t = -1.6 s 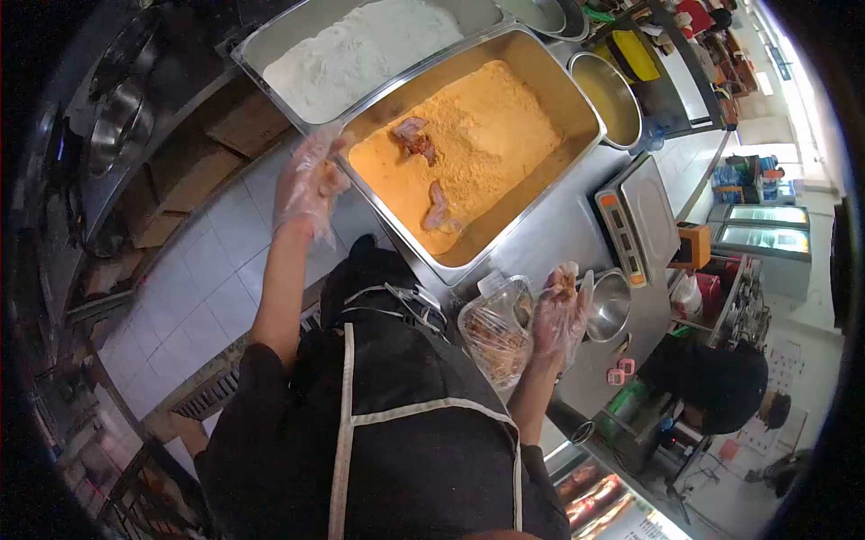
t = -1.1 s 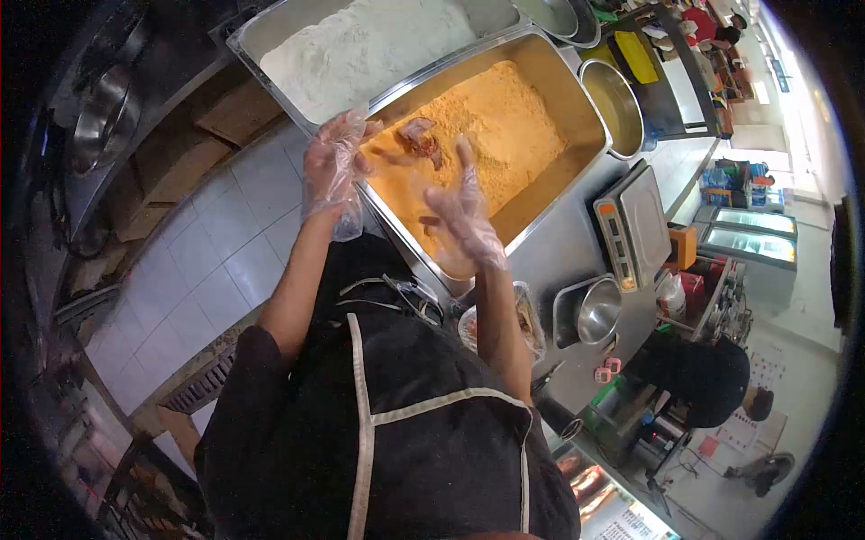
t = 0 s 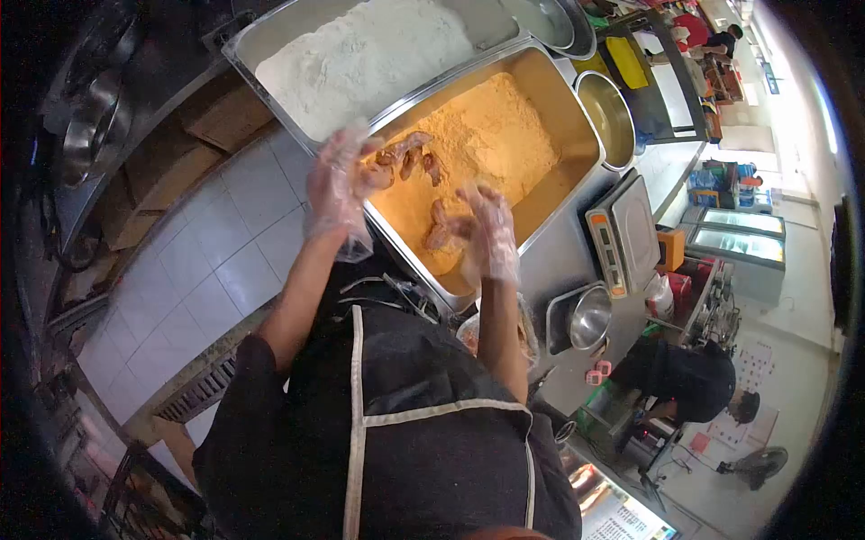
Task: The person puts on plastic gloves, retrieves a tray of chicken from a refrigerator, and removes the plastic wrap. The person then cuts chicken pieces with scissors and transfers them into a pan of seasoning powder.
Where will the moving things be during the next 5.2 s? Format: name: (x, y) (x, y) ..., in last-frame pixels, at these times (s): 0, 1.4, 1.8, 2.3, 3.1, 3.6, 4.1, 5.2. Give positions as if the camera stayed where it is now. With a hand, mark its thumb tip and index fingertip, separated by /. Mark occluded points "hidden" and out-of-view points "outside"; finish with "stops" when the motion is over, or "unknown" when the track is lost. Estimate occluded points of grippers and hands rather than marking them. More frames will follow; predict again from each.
metal tray of chicken: (520, 337) (520, 337) (520, 337) (520, 337) (519, 357) (520, 354) (531, 348) (533, 343)
pale raw chicken piece: (462, 227) (451, 236) (439, 233) stops
left hand: (364, 142)/(363, 130) (499, 242)/(493, 235) (488, 211)/(495, 172) (541, 349)/(539, 335) (532, 353)/(540, 344) (533, 327)/(541, 330) (535, 322)/(544, 322) (563, 310)/(562, 332)
right hand: (470, 193)/(475, 183) (582, 316)/(558, 279) (560, 357)/(568, 345) (532, 348)/(529, 345) (528, 363)/(531, 358) (529, 378)/(529, 377) (517, 389)/(515, 390) (545, 338)/(544, 332)

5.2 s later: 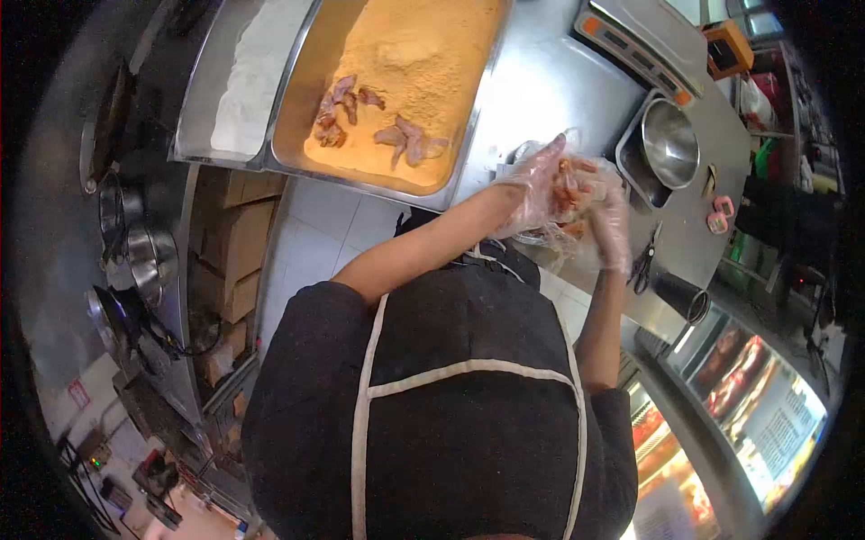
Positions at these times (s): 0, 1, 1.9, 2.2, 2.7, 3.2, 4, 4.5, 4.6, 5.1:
raw chicken wing: (395, 139) hidden hidden (387, 144) (382, 146) stops
small dark chicken piece: hidden (586, 202) (589, 205) (589, 201) (537, 142) (482, 118) (360, 46) stops
handful of raw chicken pieces: (565, 186) (418, 147) (408, 123) (412, 130) (442, 125) (309, 155) (233, 176) (232, 171) (228, 170) (237, 166)
left hand: (566, 143)/(590, 173) (424, 155)/(423, 143) (407, 133)/(410, 126) (414, 131)/(426, 120) (380, 64)/(453, 77) (285, 137)/(304, 115) (219, 174)/(224, 163) (221, 160)/(224, 156) (217, 162)/(220, 156) (217, 170)/(222, 144)
right hand: (591, 191)/(588, 184) (581, 213)/(590, 197) (585, 214)/(588, 203) (584, 213)/(589, 202) (530, 183)/(553, 134) (453, 133)/(461, 103) (329, 60)/(341, 58) (318, 102)/(320, 92) (324, 95)/(324, 89) (280, 124)/(285, 111)

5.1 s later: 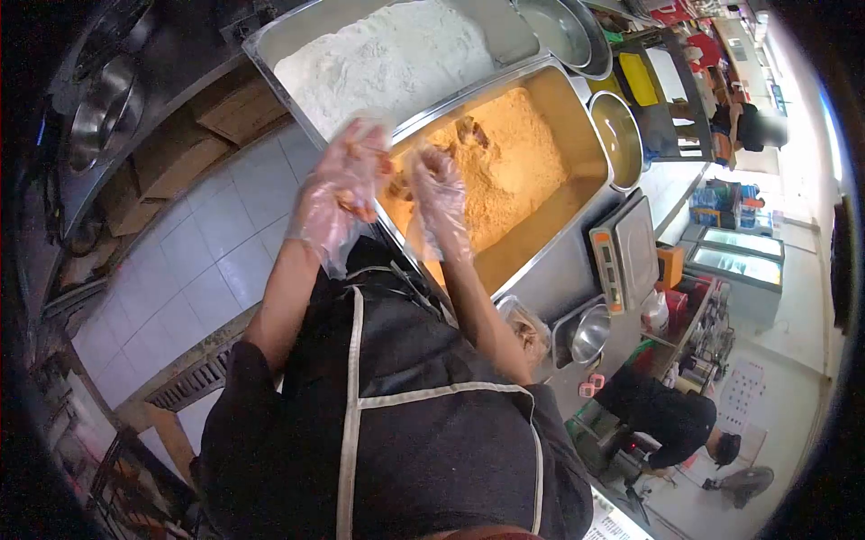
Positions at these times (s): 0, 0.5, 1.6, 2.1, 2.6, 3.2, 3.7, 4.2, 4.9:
handful of raw chicken pieces: (368, 173) (338, 179) (452, 190) (483, 266) (490, 273) (498, 278) (497, 275) (525, 311) (518, 367)
reddish raw chicken piece: hidden hidden hidden hidden hidden hidden (553, 357) (549, 358) (531, 380)
left hand: (356, 160)/(357, 123) (342, 149)/(340, 98) (457, 165)/(476, 159) (497, 232)/(507, 234) (503, 249)/(506, 257) (514, 252)/(516, 261) (510, 245)/(514, 259) (549, 302)/(551, 303) (521, 375)/(527, 366)
right hand: (414, 165)/(421, 154) (408, 174)/(413, 173) (572, 369)/(571, 364) (514, 357)/(512, 357) (507, 339)/(520, 340) (514, 348)/(515, 344) (555, 358)/(551, 353) (557, 370)/(552, 361) (526, 376)/(529, 369)

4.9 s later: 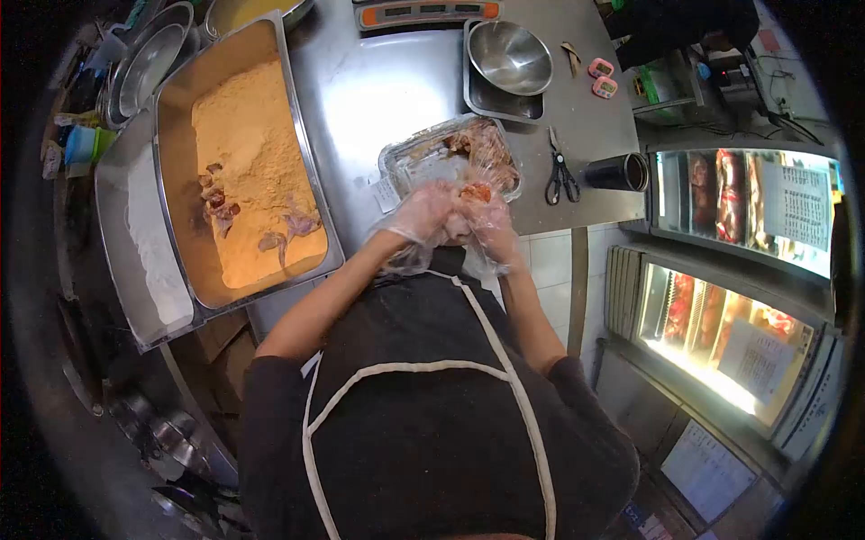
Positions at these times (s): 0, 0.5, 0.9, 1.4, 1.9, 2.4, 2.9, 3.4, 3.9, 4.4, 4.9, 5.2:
raw chicken wing: (273, 243) (273, 243) (273, 243) (273, 243) (273, 243) (273, 243) (273, 243) (273, 243) (273, 243) (278, 248) (261, 213) (254, 184)
handful of raw chicken pieces: (446, 205) (458, 226) (464, 194) (450, 210) (448, 189) (460, 161) (426, 181) hidden hidden hidden hidden hidden
reddish raw chicken piece: (476, 194) (486, 171) (497, 157) (481, 165) (554, 145) (482, 142) (417, 184) (228, 278) (228, 270) (227, 261) stops
left hand: (457, 206)/(456, 189) (464, 238)/(458, 231) (450, 207)/(437, 179) (462, 221)/(462, 217) (456, 204)/(444, 181) (469, 171)/(466, 139) (416, 151)/(436, 154) (254, 248)/(244, 247) (234, 233)/(229, 229) (278, 250)/(270, 248) (268, 212)/(257, 203) (258, 191)/(244, 179)
right hand: (456, 204)/(463, 187) (465, 174)/(473, 165) (483, 154)/(478, 159) (463, 177)/(466, 168) (535, 148)/(540, 144) (466, 146)/(474, 132) (438, 177)/(448, 139) (464, 138)/(470, 121) (499, 167)/(527, 133) (491, 173)/(522, 152) (504, 171)/(529, 146) (478, 166)/(485, 155)

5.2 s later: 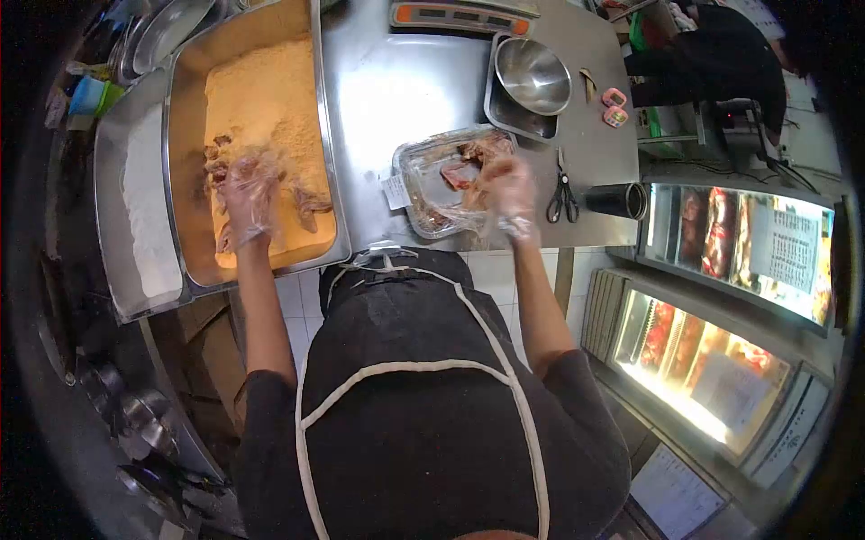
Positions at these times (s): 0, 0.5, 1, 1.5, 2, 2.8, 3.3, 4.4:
bunch of pale chicken wings: hidden hidden hidden hidden hidden hidden (303, 196) (250, 187)
left hand: (272, 169)/(259, 154) (429, 167)/(424, 143) (439, 155)/(436, 147) (415, 149)/(418, 143) (316, 179)/(314, 167) (300, 215)/(295, 204) (306, 200)/(314, 184) (252, 173)/(251, 164)
right hand: (492, 177)/(500, 167) (446, 181)/(450, 175) (454, 169)/(450, 167) (443, 190)/(449, 174) (465, 177)/(466, 155) (454, 174)/(458, 161) (457, 173)/(459, 156) (476, 175)/(477, 173)

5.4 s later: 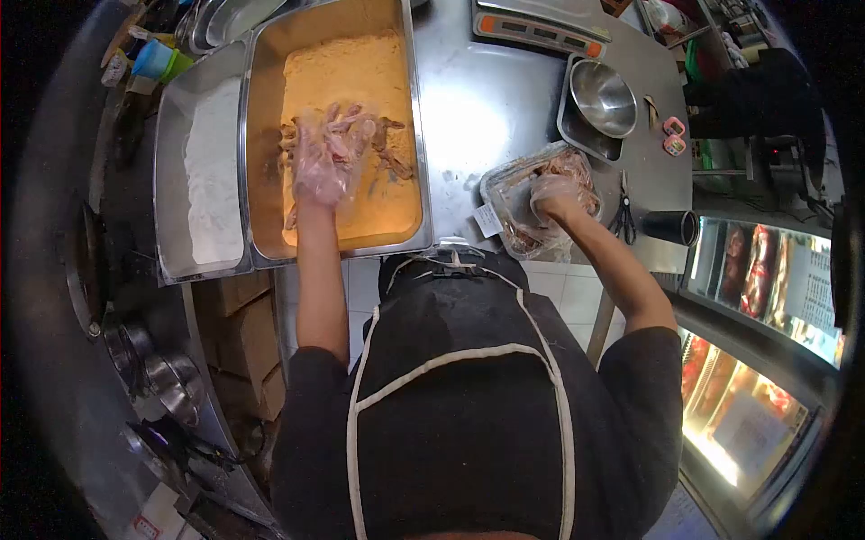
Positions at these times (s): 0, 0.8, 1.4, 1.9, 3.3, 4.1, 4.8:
clear plastic wrap: (547, 236) (547, 236) (547, 236) (547, 236) (547, 236) (558, 227) (571, 202)
bunch of pale chicken wings: (346, 132) (507, 152) (563, 182) (558, 182) (368, 169) (421, 172) hidden
left hand: (311, 118)/(341, 106) (500, 124)/(506, 128) (560, 167)/(562, 173) (555, 154)/(566, 171) (345, 156)/(355, 148) (554, 188)/(556, 164) (553, 179)/(557, 167)
right hand: (546, 204)/(545, 200) (564, 200)/(566, 195) (579, 185)/(581, 176) (554, 208)/(565, 184) (616, 200)/(572, 175) (587, 197)/(599, 186) (549, 200)/(577, 176)

